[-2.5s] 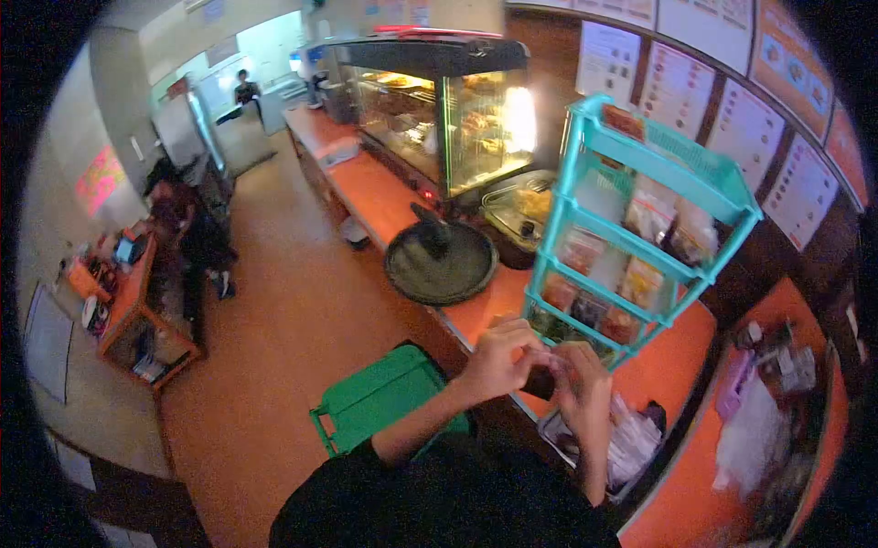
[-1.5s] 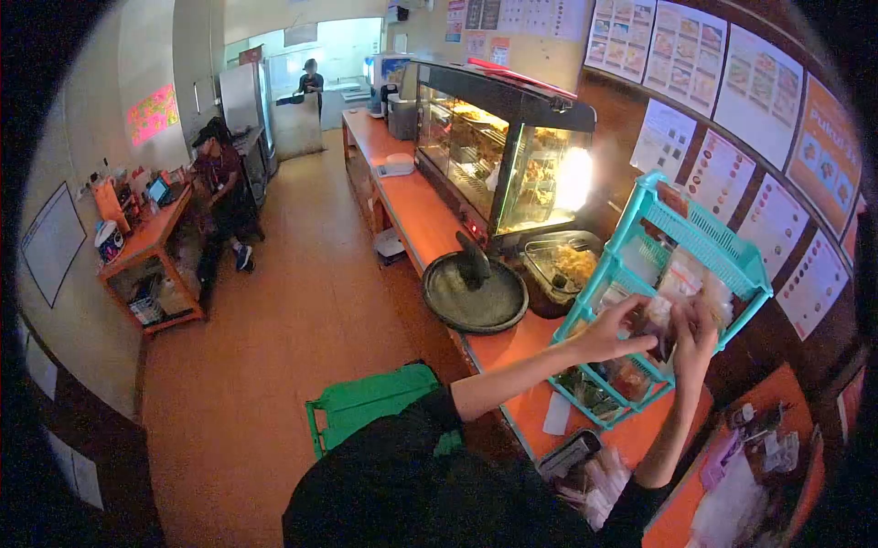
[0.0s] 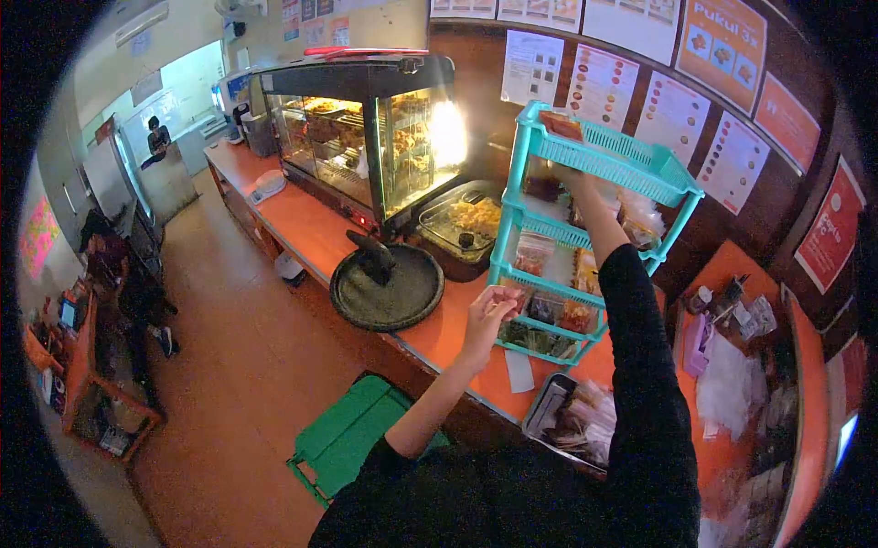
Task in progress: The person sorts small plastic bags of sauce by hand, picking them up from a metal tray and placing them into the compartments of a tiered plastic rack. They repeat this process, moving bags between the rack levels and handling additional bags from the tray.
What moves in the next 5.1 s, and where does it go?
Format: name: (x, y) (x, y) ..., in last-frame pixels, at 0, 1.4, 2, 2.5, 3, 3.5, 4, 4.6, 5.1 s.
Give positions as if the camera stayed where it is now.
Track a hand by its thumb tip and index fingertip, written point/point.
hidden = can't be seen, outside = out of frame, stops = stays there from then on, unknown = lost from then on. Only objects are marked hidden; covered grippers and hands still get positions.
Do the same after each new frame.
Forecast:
bunch of small dark sauce bags: (545, 184) (550, 176) (541, 166) (545, 174) (549, 184) stops
bunch of small brown sauce bags: hidden hidden (634, 421) (634, 421) (607, 428) (541, 409) (566, 394) (573, 389) (541, 367)
left hand: (513, 300)/(514, 297) (593, 228)/(572, 217) (572, 176)/(569, 164) (576, 182)/(565, 167) (590, 437)/(602, 411) (524, 395)/(534, 396) (541, 384)/(555, 385) (536, 380)/(551, 380) (512, 358)/(525, 358)
right hand: (536, 139)/(537, 124) (600, 213)/(606, 186) (635, 401)/(631, 388) (611, 461)/(622, 453) (597, 435)/(596, 435) (582, 430)/(588, 427) (562, 389)/(560, 384) (572, 390)/(575, 382) (584, 419)/(592, 413)

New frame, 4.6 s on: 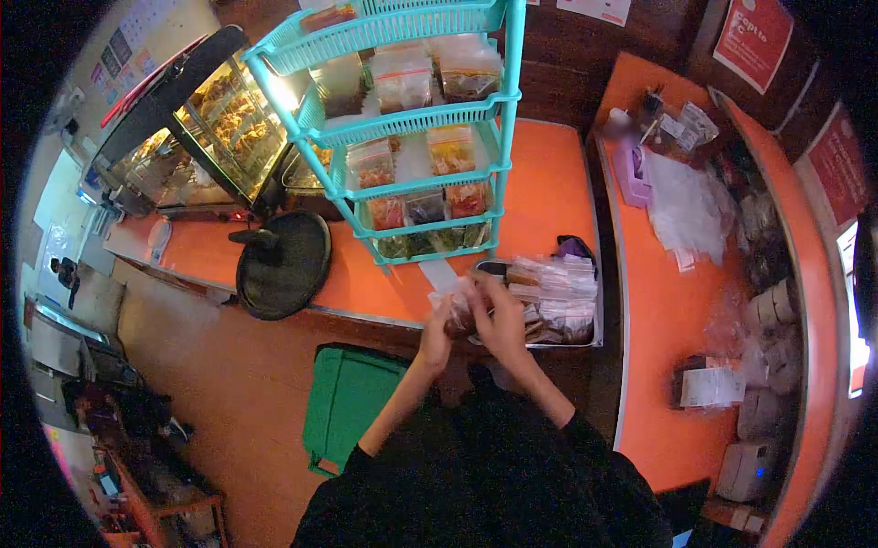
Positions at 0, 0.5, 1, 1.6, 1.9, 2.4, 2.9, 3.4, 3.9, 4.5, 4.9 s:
bunch of small brown sauce bags: (458, 307) (417, 291) (451, 298) (462, 306) (429, 297) (442, 296) (460, 301) (435, 295) (435, 296) (436, 300) (442, 299)
left hand: (436, 297)/(458, 286) (398, 286)/(420, 275) (437, 288)/(458, 278) (451, 298)/(465, 288) (408, 288)/(430, 273) (424, 283)/(450, 272) (442, 294)/(462, 282) (415, 287)/(437, 271) (416, 286)/(438, 276) (419, 288)/(442, 285) (426, 291)/(444, 278)
right hand: (479, 292)/(479, 282) (529, 303)/(534, 293) (463, 282)/(460, 280) (467, 287)/(469, 282) (526, 297)/(529, 288) (521, 304)/(519, 297) (464, 287)/(464, 278) (504, 288)/(507, 282) (524, 318)/(526, 315) (520, 323)/(523, 318) (519, 325)/(521, 323)

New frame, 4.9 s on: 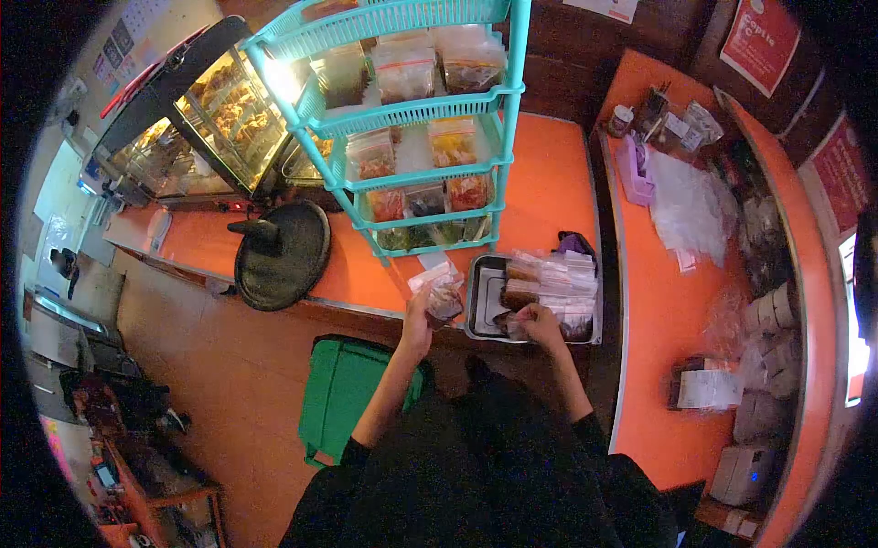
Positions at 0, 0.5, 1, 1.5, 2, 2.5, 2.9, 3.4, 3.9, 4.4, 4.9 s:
bunch of small brown sauce bags: (440, 293) (440, 295) (457, 296) (453, 289) (387, 203) (345, 91) (348, 83) (339, 83) (352, 71) (337, 81) hidden
left hand: (424, 284)/(443, 272) (427, 287)/(449, 281) (441, 281)/(462, 274) (440, 277)/(458, 277) (356, 201)/(345, 149) (311, 183)/(310, 161) (326, 129)/(322, 115) (364, 105)/(360, 109) (369, 100)/(363, 97) (373, 100)/(364, 101) (368, 95)/(365, 91)
right hand: (518, 320)/(519, 319) (525, 308)/(527, 305) (462, 279)/(459, 272) (452, 270)/(459, 252) (376, 184)/(365, 169) (327, 75)/(336, 58) (332, 70)/(333, 46) (332, 70)/(338, 48) (304, 82)/(297, 73) (334, 57)/(337, 50) (391, 27)/(392, 23)

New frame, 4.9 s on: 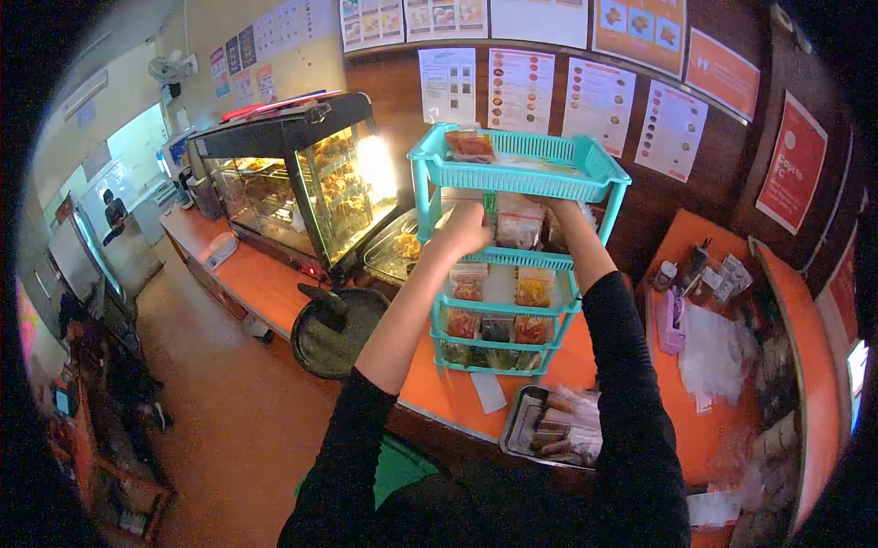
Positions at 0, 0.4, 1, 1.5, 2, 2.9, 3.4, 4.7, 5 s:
bunch of small brown sauce bags: hidden hidden (559, 444) (559, 444) (559, 444) (559, 433) (555, 431) (521, 405) (521, 411)
left hand: (486, 232)/(482, 226) (501, 192)/(496, 179) (510, 216)/(496, 186) (501, 208)/(493, 190) (498, 209)/(491, 199) (524, 420)/(530, 410) (546, 424)/(546, 421) (517, 400)/(523, 391) (520, 408)/(526, 381)
right hand: (511, 175)/(511, 170) (520, 173)/(520, 168) (520, 174)/(520, 168) (513, 168)/(512, 161) (504, 187)/(502, 176) (567, 444)/(566, 432) (568, 436)/(567, 436) (539, 391)/(544, 383) (531, 402)/(532, 400)

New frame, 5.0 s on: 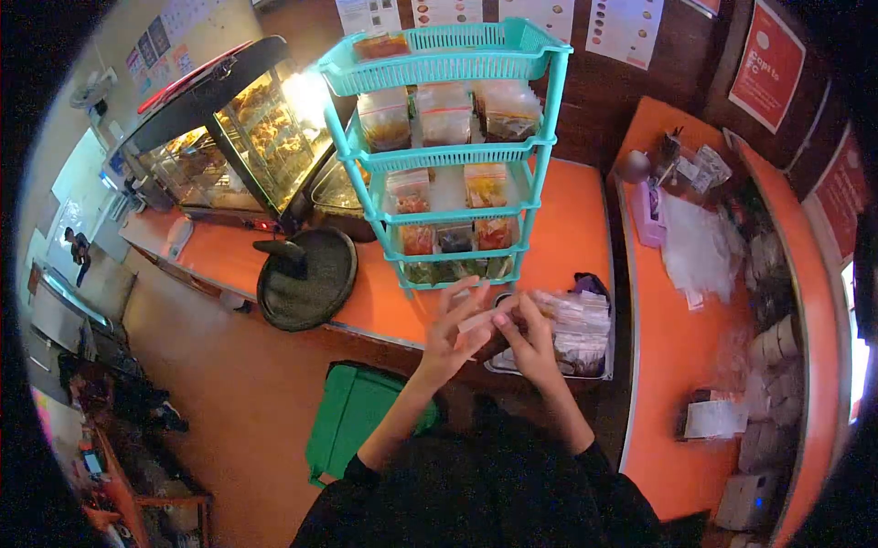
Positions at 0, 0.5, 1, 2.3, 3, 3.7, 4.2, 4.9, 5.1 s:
bunch of small brown sauce bags: (484, 330) (466, 320) (474, 318) (448, 317) (467, 314) (477, 315) (456, 313) (381, 141) (386, 136)
left hand: (485, 326)/(487, 294) (455, 303)/(470, 280) (465, 307)/(483, 290) (432, 304)/(452, 293) (455, 301)/(479, 296) (447, 294)/(484, 288) (453, 299)/(451, 250) (378, 145)/(352, 147) (376, 142)/(360, 146)
right hand: (497, 317)/(498, 315) (558, 368)/(552, 350) (505, 332)/(497, 331) (549, 336)/(550, 329) (527, 313)/(525, 311) (487, 293)/(487, 289) (463, 302)/(455, 266) (390, 118)/(390, 106) (392, 105)/(394, 93)

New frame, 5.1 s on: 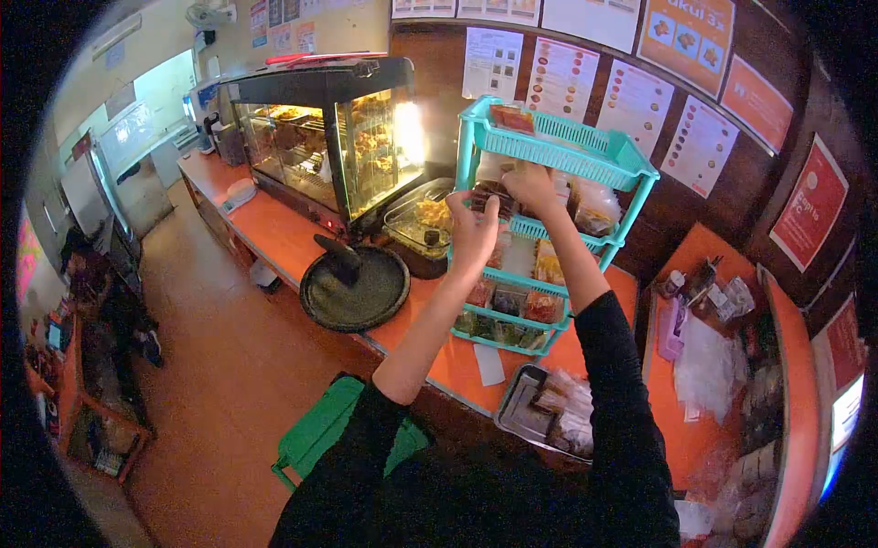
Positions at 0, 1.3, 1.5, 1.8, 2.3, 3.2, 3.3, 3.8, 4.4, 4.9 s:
bunch of small brown sauce bags: (492, 195) (495, 172) (490, 171) (499, 175) (498, 182) stops
bunch of small reddish-brown sauce bags: (554, 397) (554, 397) (554, 397) (554, 397) (554, 397) (557, 396) (556, 397) (548, 408) (565, 392) (561, 381)
left hand: (496, 198)/(477, 195) (520, 206)/(501, 208) (517, 207)/(497, 211) (519, 209)/(504, 205) (525, 222)/(520, 214) (547, 402)/(545, 392) (546, 402)/(542, 394) (540, 410)/(538, 405) (562, 390)/(571, 380) (546, 359)/(560, 356)
right hand: (505, 171)/(508, 161) (488, 163)/(503, 136) (490, 163)/(502, 135) (514, 190)/(514, 168) (566, 393)/(568, 381) (571, 400)/(578, 397) (569, 401)/(576, 399) (561, 407)/(564, 405) (575, 382)/(577, 381) (583, 376)/(582, 379)

